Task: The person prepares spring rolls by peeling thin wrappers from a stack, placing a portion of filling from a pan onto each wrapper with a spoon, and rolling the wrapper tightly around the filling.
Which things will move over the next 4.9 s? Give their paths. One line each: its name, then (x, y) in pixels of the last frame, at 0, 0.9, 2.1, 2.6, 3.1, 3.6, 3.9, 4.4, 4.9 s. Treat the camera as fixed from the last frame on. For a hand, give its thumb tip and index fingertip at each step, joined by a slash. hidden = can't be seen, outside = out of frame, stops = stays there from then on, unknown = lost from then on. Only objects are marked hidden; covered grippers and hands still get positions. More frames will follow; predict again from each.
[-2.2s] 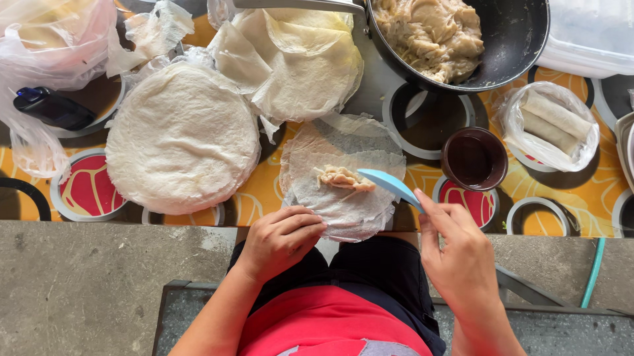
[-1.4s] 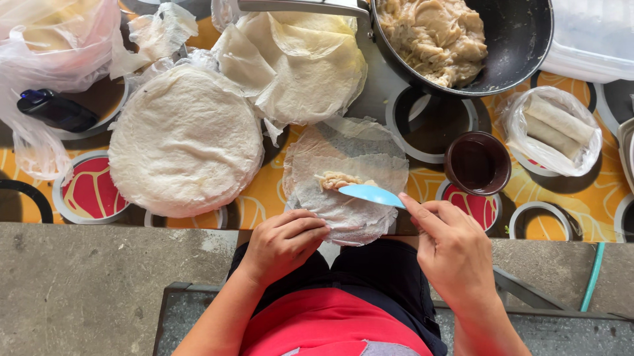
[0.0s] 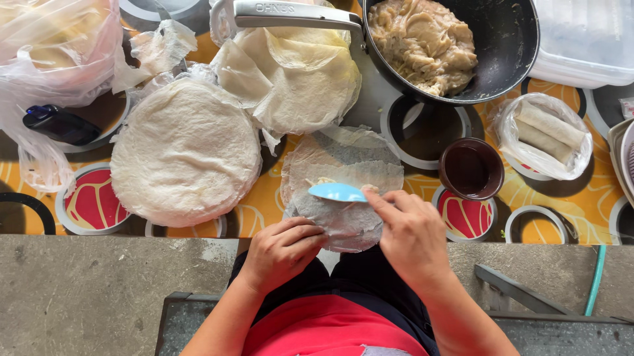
light blue plastic spoon: (355, 194) (445, 125) (469, 81) (456, 82) (403, 183) (381, 199) (382, 197) (463, 79) (466, 91)
thin spring roll wrapper: (342, 188) (343, 189) (334, 203) (339, 201) (341, 189) (342, 192) (343, 191) (345, 194) (340, 188)
left hand: (317, 245)/(323, 237) (316, 243)/(323, 234) (318, 240)/(327, 233) (318, 249)/(325, 239) (322, 243)/(330, 232) (323, 246)/(330, 236) (325, 247)/(331, 239) (320, 247)/(331, 237) (321, 233)/(327, 219)
right hand: (394, 214)/(372, 186) (469, 169)/(452, 134) (485, 95)/(477, 89) (466, 95)/(461, 89) (420, 201)/(417, 183) (407, 217)/(399, 196) (408, 215)/(399, 193) (487, 107)/(483, 80) (378, 231)/(371, 213)

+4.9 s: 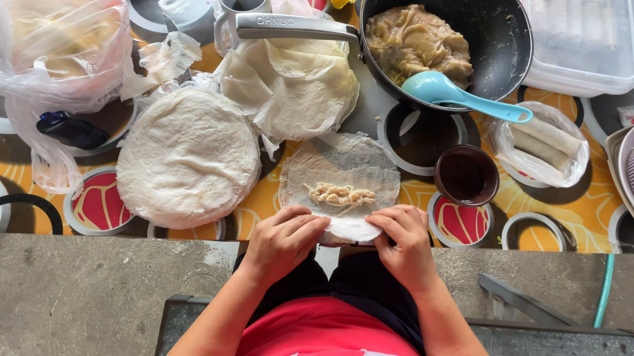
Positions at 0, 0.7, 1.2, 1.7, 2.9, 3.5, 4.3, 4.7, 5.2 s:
thin spring roll wrapper: (340, 191) (346, 192) (342, 178) (341, 177) (344, 175) (331, 169) (336, 206) (341, 206) (348, 210)
left hand: (321, 235)/(326, 220) (318, 205)/(322, 195) (319, 179)/(314, 159) (336, 211)/(342, 185) (331, 177)/(327, 168) (308, 187)/(312, 160) (282, 226)/(277, 218) (298, 230)/(301, 219) (303, 236)/(322, 212)
right hand: (377, 233)/(370, 216) (382, 213)/(377, 199) (354, 201)/(356, 188) (351, 206)/(350, 185) (361, 177)/(361, 175) (339, 188)/(329, 167) (317, 238)/(300, 218) (325, 237)/(312, 217) (387, 230)/(384, 215)

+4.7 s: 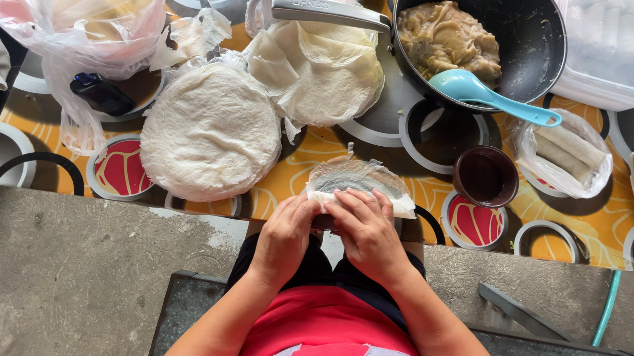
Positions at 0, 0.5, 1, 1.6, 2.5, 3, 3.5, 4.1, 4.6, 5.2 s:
left hand: (311, 216)/(316, 204) (315, 222)/(337, 200) (325, 220)/(342, 198) (328, 216)/(343, 191) (331, 217)/(341, 193) (330, 216)/(339, 195) (324, 224)/(341, 197) (324, 216)/(344, 194) (324, 192)/(342, 182) (331, 207)/(348, 184)
right hand: (338, 225)/(326, 203) (401, 224)/(399, 208) (395, 214)/(396, 209) (388, 214)/(391, 207) (395, 209)/(411, 201) (383, 219)/(382, 211) (380, 220)/(381, 209) (393, 214)/(373, 197) (395, 192)/(376, 183) (374, 210)/(373, 190)

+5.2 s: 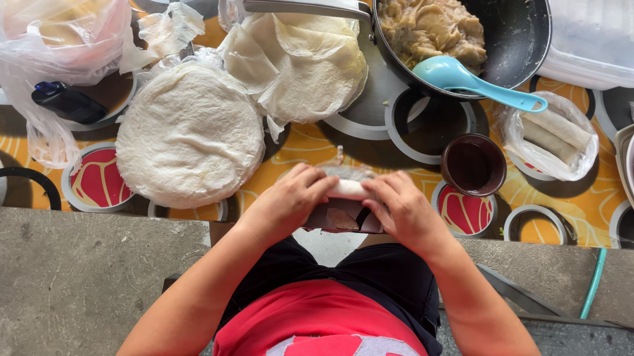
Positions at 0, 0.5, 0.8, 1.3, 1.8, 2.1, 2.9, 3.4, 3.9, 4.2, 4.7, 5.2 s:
thin spring roll wrapper: (347, 188) (347, 196) (348, 196) (348, 196) (333, 189) (343, 189) (354, 182) (354, 176) (357, 174) (345, 176) (607, 102) (551, 120)
left hand: (322, 202)/(338, 179) (362, 229)/(364, 192) (363, 230)/(364, 195) (361, 229)/(362, 197) (359, 228)/(348, 202) (354, 227)/(355, 193) (318, 181)/(340, 164) (334, 192)/(345, 167) (344, 176)/(345, 162) (339, 159)/(354, 170) (307, 159)/(325, 150) (301, 155)/(317, 145)
right hand: (366, 204)/(364, 183) (431, 179)/(450, 153) (440, 188)/(458, 162) (365, 219)/(363, 170) (333, 215)/(320, 156) (353, 213)/(350, 161) (382, 182)/(376, 173) (369, 194)/(366, 170) (377, 177)/(370, 159) (371, 185)/(361, 164) (619, 118)/(629, 99) (563, 128)/(557, 109)

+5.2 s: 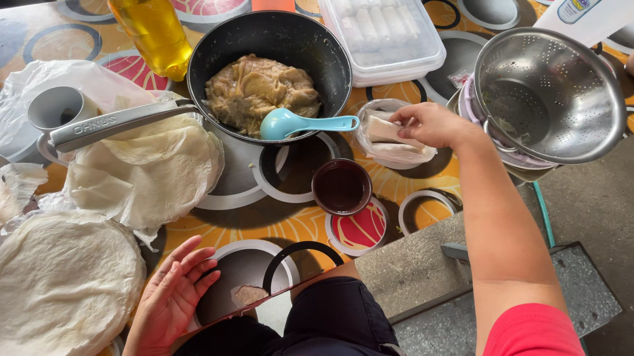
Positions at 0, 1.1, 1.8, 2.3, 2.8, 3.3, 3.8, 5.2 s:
thin spring roll wrapper: (390, 132) (378, 125) hidden hidden hidden hidden hidden hidden
thin spring roll wrapper: (61, 284) (61, 284) (61, 284) (49, 283) (54, 290) (111, 128) (214, 227) (238, 242)
left hand: (177, 264)/(197, 240) (175, 268)/(193, 241) (85, 332)/(63, 317) (42, 345)/(38, 337) outside (44, 304)/outside (138, 280)/(172, 244) (190, 281)/(178, 257)
right hand: (400, 135)/(390, 121) (391, 148)/(381, 136) (381, 171)/(376, 164) (91, 333)/(70, 333) (54, 271)/(47, 270) (45, 99)/(34, 100) (200, 180)/(200, 177) (273, 275)/(274, 239)

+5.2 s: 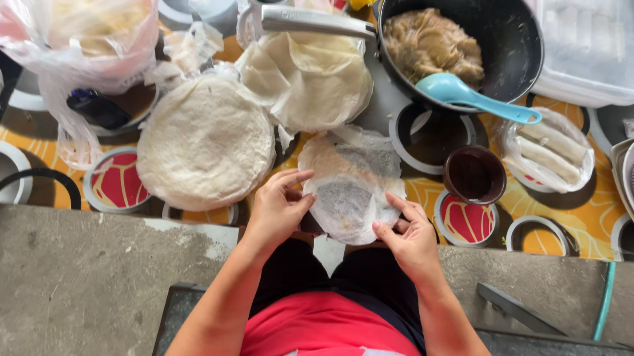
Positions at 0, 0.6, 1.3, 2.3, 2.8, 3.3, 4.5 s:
torn wrapper piece: (263, 71) (263, 71) (269, 65) (357, 193) (344, 204) stops
crumpled wrapper scrap: (188, 52) (188, 52) (188, 52) (188, 52) (188, 52) (211, 52) (348, 127)
left hand: (313, 195)/(310, 172) (293, 152)/(289, 136) (279, 60)/(273, 63) (327, 189)/(324, 166) (234, 84)/(228, 76) (207, 43)/(204, 48) (307, 105)/(315, 97)
right hand: (377, 226)/(387, 195) (388, 229)/(391, 212) (397, 226)/(394, 214) (389, 197)/(394, 173) (391, 208)/(400, 190) (393, 202)/(396, 192) (384, 224)/(396, 178)

